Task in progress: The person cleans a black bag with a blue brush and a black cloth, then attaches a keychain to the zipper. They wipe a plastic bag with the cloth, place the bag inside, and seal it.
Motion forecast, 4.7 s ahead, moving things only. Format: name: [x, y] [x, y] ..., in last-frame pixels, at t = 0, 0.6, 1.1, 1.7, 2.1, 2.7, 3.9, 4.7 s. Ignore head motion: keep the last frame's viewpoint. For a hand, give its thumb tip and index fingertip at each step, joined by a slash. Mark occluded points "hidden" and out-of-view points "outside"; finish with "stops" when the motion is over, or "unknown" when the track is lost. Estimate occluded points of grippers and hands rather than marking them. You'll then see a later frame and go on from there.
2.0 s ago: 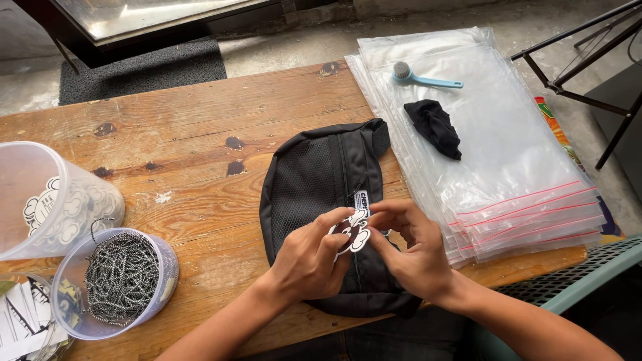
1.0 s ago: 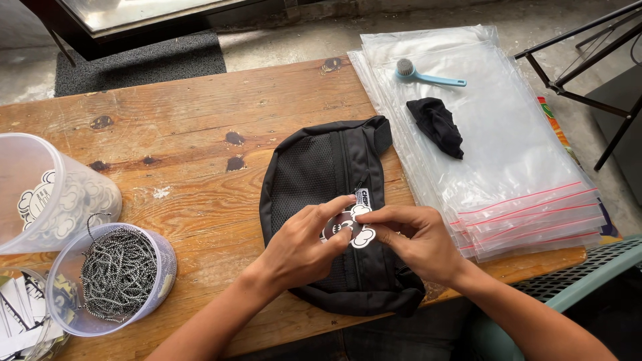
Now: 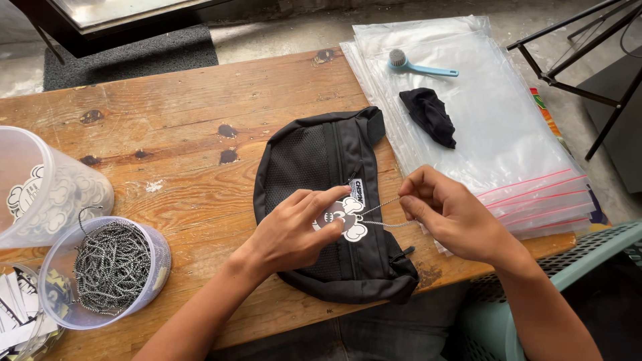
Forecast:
skull tag keychain with ball chain: [339, 218] [343, 233] [358, 235] [361, 239] [343, 232] [334, 219] [334, 211] [334, 210]
left hand: [337, 223]/[338, 226] [334, 240]/[339, 240] [379, 250]/[384, 233] [386, 240]/[388, 209] [387, 231]/[390, 232] [383, 236]/[387, 236] [382, 228]/[392, 226] [388, 226]/[389, 227]
right hand: [405, 200]/[402, 200] [405, 208]/[402, 210] [393, 210]/[393, 206] [392, 224]/[392, 205] [398, 259]/[398, 246] [403, 241]/[408, 241] [405, 228]/[406, 229] [407, 227]/[405, 226]

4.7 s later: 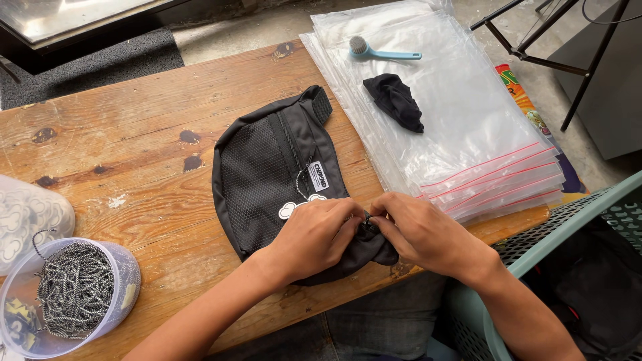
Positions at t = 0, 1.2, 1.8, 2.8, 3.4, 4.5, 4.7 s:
skull tag keychain with ball chain: [300, 208] [300, 210] [300, 216] [323, 229] [330, 231] [341, 236] [341, 235]
left hand: [356, 219]/[357, 219] [359, 223]/[366, 217] [362, 222]/[367, 220] [305, 204]/[310, 202] [331, 221]/[320, 221] [347, 210]/[352, 206] [348, 210]/[351, 207]
right hand: [375, 217]/[373, 217] [373, 219]/[383, 218] [372, 229]/[384, 233] [375, 210]/[373, 215] [365, 217]/[359, 204] [357, 207]/[362, 183] [356, 206]/[360, 184]

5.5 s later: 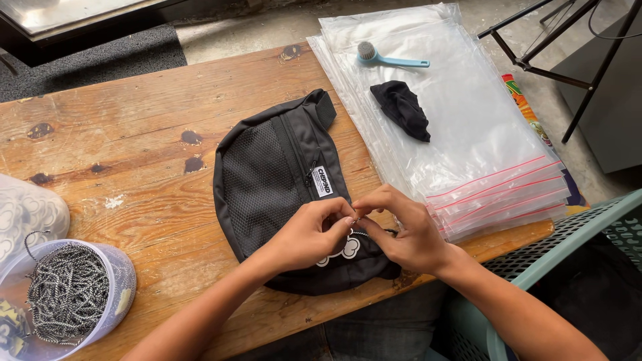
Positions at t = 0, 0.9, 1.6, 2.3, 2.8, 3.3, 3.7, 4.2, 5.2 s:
left hand: [350, 221]/[354, 229] [356, 226]/[356, 223] [354, 218]/[356, 223] [352, 221]/[353, 228] [358, 220]/[365, 217] [356, 222]/[365, 221] [356, 223]/[360, 227] [354, 225]/[360, 225] [357, 214]/[360, 218]
right hand: [357, 220]/[351, 208] [361, 222]/[367, 223] [363, 222]/[365, 223] [368, 218]/[376, 223] [370, 220]/[369, 227] [370, 215]/[367, 211] [367, 222]/[368, 223] [371, 219]/[369, 225] [376, 213]/[375, 214]

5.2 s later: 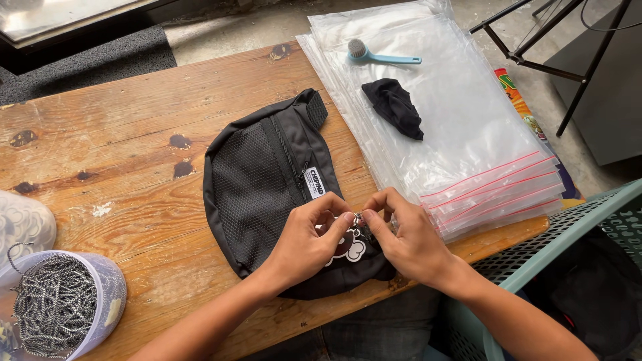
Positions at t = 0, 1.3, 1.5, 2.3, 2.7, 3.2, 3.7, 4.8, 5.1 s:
black waist bag: [283, 191] [283, 191] [283, 191] [283, 191] [283, 191] [277, 203] [286, 195] outside [509, 339]
skull tag keychain with ball chain: [343, 244] [350, 245] [351, 245] [336, 237] [294, 227] [294, 227] [225, 218] [497, 338] [503, 342]
left hand: [350, 216]/[353, 219] [354, 221]/[351, 221] [352, 214]/[352, 216] [336, 218]/[332, 201] [349, 312]/[345, 257] [327, 321]/[314, 279] [170, 265]/[165, 251] [494, 343]/[489, 327] [510, 290]/[526, 287]
right hand: [369, 214]/[368, 215] [367, 212]/[366, 214] [363, 213]/[363, 215] [348, 253]/[342, 210] [310, 237]/[312, 195] [277, 147]/[269, 110] [345, 160]/[369, 158] outside [586, 346]/[593, 352]

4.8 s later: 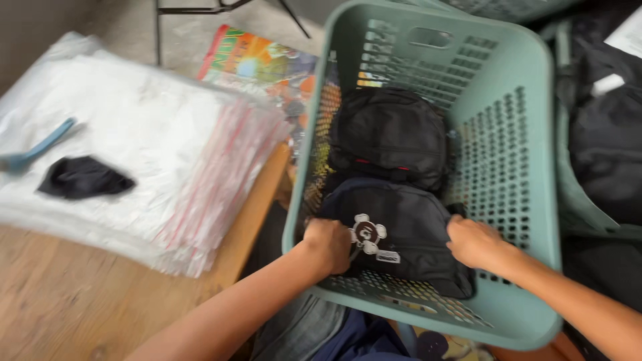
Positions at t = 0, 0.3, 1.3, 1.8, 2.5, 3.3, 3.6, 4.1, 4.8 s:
black waist bag: [401, 236] [369, 228] [369, 228] [369, 228] [369, 228] hidden hidden hidden hidden
black cloth: [85, 179] [85, 179] [93, 160] [105, 133] [67, 317] outside outside outside outside
blue brush: [35, 150] [35, 150] [24, 153] [75, 147] [89, 134] stops
clear zip plastic bag: [135, 155] [135, 155] [135, 155] [100, 212] [5, 351] outside stops
left hand: [344, 253]/[341, 240] [244, 251]/[247, 240] [143, 240]/[151, 234] [110, 319]/[117, 305] outside outside outside outside outside
right hand: [447, 245]/[458, 237] [394, 193]/[408, 188] [90, 150]/[83, 140] [107, 138]/[113, 127] [75, 328]/[57, 314] outside outside outside outside

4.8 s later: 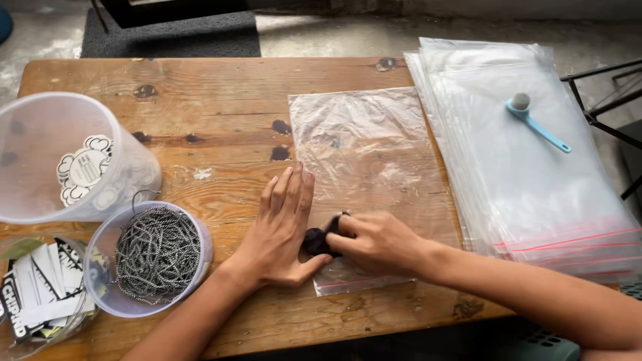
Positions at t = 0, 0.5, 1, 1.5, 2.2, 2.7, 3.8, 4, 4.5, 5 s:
black cloth: [321, 239] [370, 91] [381, 104] [327, 249] [370, 244] [404, 236] [415, 148] [316, 210] [327, 291] [262, 138]
clear zip plastic bag: [369, 186] [369, 186] [369, 186] [369, 186] [369, 186] [370, 187] [360, 200] [354, 194] [361, 194] [361, 194]
left hand: [328, 264]/[313, 175] [331, 255]/[325, 184] [334, 265]/[324, 194] [323, 273]/[324, 196] [332, 275]/[349, 231] [339, 257]/[341, 251] [305, 211]/[319, 180] [292, 217]/[316, 173] [303, 236]/[313, 169] [326, 279]/[303, 177]
right hand: [337, 246]/[331, 243] [374, 99]/[381, 94] [394, 125]/[395, 115] [342, 265]/[341, 259] [380, 270]/[371, 257] [419, 238]/[418, 234] [398, 165]/[420, 149] [328, 231]/[325, 189] [354, 281]/[326, 276] [281, 138]/[276, 134]

